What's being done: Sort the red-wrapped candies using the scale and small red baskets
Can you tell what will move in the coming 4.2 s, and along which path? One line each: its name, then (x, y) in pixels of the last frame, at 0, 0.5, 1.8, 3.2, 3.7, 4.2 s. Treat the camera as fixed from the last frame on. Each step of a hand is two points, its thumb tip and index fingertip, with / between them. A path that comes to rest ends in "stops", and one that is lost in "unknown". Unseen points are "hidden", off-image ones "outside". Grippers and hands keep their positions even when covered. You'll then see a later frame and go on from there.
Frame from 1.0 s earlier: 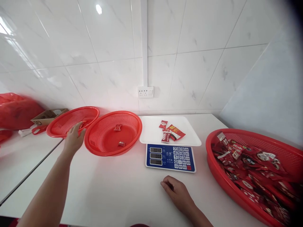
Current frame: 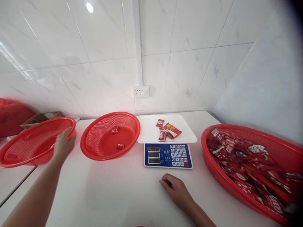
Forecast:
small red plastic basket: (110, 136) (105, 130) (107, 128) stops
large red basket of candies: (255, 170) (255, 170) (255, 170) (255, 170) (255, 170) (269, 171)
small red candy with white round logo: (160, 123) (160, 123) hidden (130, 118) (112, 137) (112, 137)
left hand: (76, 134)/(74, 129) (108, 151)/(111, 145) (134, 166)/(139, 166) (142, 171)/(145, 172) (143, 172)/(144, 172) unknown
right hand: (161, 179)/(164, 187) (164, 172)/(165, 177) (151, 123)/(150, 116) (123, 121)/(125, 109) (270, 155)/(290, 140) outside

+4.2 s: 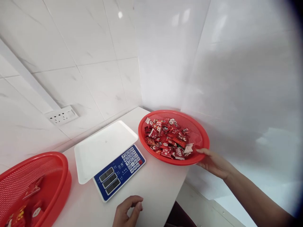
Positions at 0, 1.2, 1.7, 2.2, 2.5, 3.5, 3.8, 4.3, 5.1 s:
large red basket of candies: (174, 137) (157, 109) (158, 120) (161, 130) stops
dark red candy packet: hidden hidden hidden hidden hidden (124, 130) (112, 137) stops
tiny orange-red candy: hidden hidden hidden hidden hidden (123, 122) (113, 129) (95, 145) (95, 145)
orange-red candy with yellow lettering: hidden hidden hidden hidden hidden (123, 124) (114, 132) (105, 156) (105, 156)
right hand: (194, 151)/(192, 147) (162, 127)/(166, 122) (173, 133)/(175, 130) (164, 127)/(161, 119) (158, 131)/(157, 130) (114, 117)/(116, 119) (101, 127)/(102, 128) (111, 127)/(109, 122) (173, 124)/(165, 119)

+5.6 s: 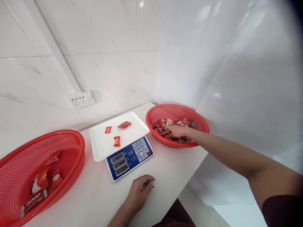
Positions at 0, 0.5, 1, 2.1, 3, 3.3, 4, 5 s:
large red rectangular snack packet: hidden hidden (180, 125) (133, 133) stops
right hand: (166, 138)/(162, 128) (175, 128)/(174, 125) (181, 130)/(176, 128) (141, 124)/(138, 121) (169, 127)/(163, 122) (167, 134)/(164, 133) (163, 140)/(158, 134) (170, 115)/(171, 117)

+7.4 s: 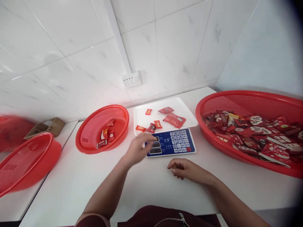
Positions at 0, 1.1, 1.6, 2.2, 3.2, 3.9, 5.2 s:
small red plastic basket: (26, 164) (26, 164) (26, 164) (26, 164) (26, 164) (65, 143) (99, 132)
orange-red candy with yellow lettering: (141, 129) (171, 174) (168, 172) (169, 171) (168, 174) (165, 173) (163, 170)
left hand: (153, 144)/(158, 142) (170, 179)/(175, 169) (168, 172)/(170, 170) (168, 171)/(170, 172) (166, 169)/(165, 170) (90, 140)/(80, 137) (157, 126)/(160, 123)
right hand: (170, 171)/(169, 171) (167, 175)/(172, 178) (168, 171)/(174, 177) (165, 174)/(177, 180) (164, 168)/(172, 179) stops

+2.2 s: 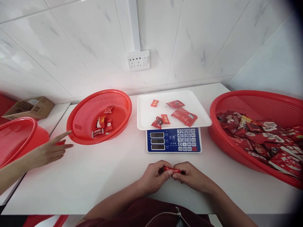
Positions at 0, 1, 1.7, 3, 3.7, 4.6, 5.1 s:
small red plastic basket: (18, 144) (18, 144) (51, 130) (95, 120) stops
dark red candy packet: (176, 104) (176, 104) (176, 104) (176, 104) (176, 104) (179, 105) (154, 99)
tiny orange-red candy: (155, 103) (155, 103) (155, 103) (155, 103) (153, 103) (106, 112) (106, 112)
orange-red candy with yellow lettering: (173, 170) (170, 173) (166, 170) (164, 168) stops
large red rectangular snack packet: (184, 117) (184, 117) (184, 117) (184, 117) (184, 117) (186, 116) (156, 103)
small red and black candy: (158, 122) (158, 122) (158, 122) (157, 117) (104, 128) stops
small orange-red candy: (165, 119) (165, 119) (165, 119) (166, 120) (91, 124) stops
left hand: (173, 171)/(173, 171) (170, 168)/(168, 168) (84, 128)/(71, 123) (164, 120)/(167, 117) (155, 105)/(153, 101) (186, 124)/(184, 108) (157, 107)/(154, 96)
right hand: (169, 174)/(180, 180) (169, 167)/(175, 178) (168, 165)/(175, 176) (168, 167)/(173, 175) stops

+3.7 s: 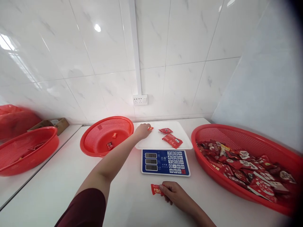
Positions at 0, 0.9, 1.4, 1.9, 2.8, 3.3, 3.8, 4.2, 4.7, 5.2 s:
dark red candy packet: (166, 131) (169, 132) (150, 126) (138, 129) (117, 134) stops
tiny orange-red candy: (150, 129) (113, 133) stops
orange-red candy with yellow lettering: (156, 189) (156, 190) (156, 190) (157, 184) (165, 137) stops
large red rectangular snack packet: (172, 141) (175, 141) (152, 128) (139, 132) (117, 139) stops
left hand: (151, 130)/(150, 127) (174, 146)/(173, 134) (152, 131)/(150, 123) (126, 143)/(126, 139) (154, 198)/(156, 198) (154, 193)/(156, 193) (154, 191)/(156, 191) stops
right hand: (157, 185)/(164, 196) (157, 185)/(163, 196) (157, 186)/(164, 197) (158, 180)/(162, 192) (220, 170)/(209, 159) (233, 153)/(232, 145) (237, 152)/(243, 141) (237, 165)/(231, 151) (241, 152)/(240, 148) (216, 151)/(213, 146)

